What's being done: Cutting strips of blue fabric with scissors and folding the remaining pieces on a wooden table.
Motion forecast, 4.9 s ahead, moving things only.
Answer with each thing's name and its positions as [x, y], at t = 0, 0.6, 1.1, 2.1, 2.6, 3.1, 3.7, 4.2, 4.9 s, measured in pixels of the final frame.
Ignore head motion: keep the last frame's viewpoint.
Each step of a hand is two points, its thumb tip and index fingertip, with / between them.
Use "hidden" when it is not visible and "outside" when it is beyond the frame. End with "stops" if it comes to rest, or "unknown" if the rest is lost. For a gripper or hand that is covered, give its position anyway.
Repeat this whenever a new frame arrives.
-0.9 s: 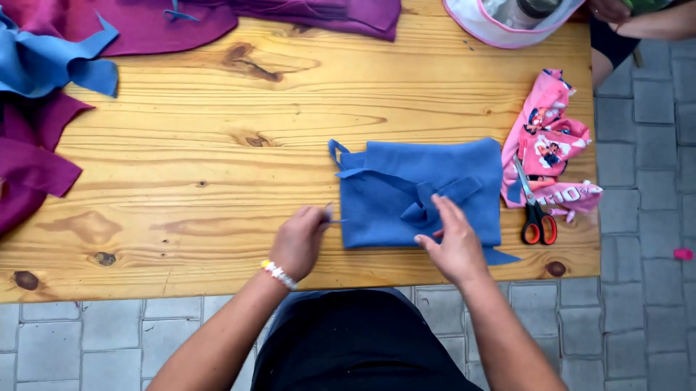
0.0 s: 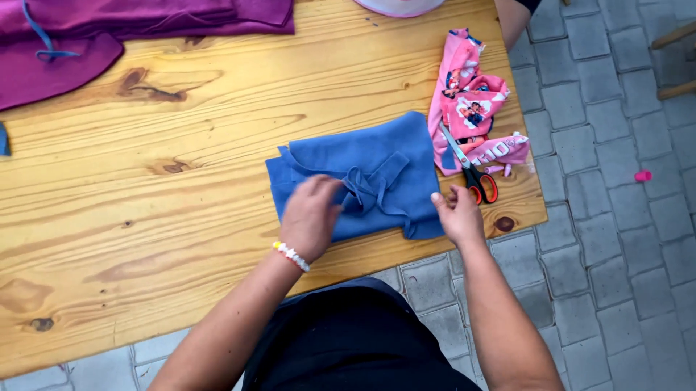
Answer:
folded light blue fabric with strips: [359, 179] [336, 187] [360, 183] [261, 195] outside outside outside stops
left hand: [333, 208]/[334, 184] [301, 207]/[284, 194] [363, 245]/[369, 204] [249, 226]/[240, 205] outside outside outside outside unknown
right hand: [432, 195]/[450, 189] [396, 204]/[397, 183] [373, 198]/[390, 171] [277, 202]/[283, 170] [27, 209]/[39, 186] outside outside outside outside

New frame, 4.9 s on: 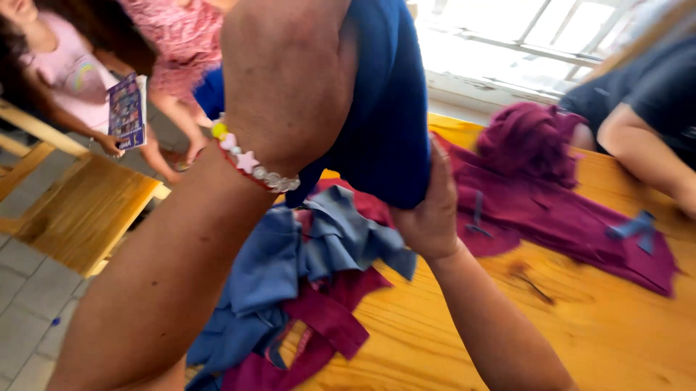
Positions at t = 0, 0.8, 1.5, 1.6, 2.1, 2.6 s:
folded light blue fabric with strips: [261, 261] [261, 261] [261, 261] [261, 261] [357, 318] [364, 320]
folded royal blue fabric: [378, 109] outside outside outside [569, 320] [569, 320]
left hand: [307, 40]/[311, 41] outside outside outside [331, 340]/[297, 333] [354, 374]/[325, 323]
right hand: [381, 197]/[426, 137] outside outside outside [439, 390]/[457, 356] [380, 334]/[387, 320]

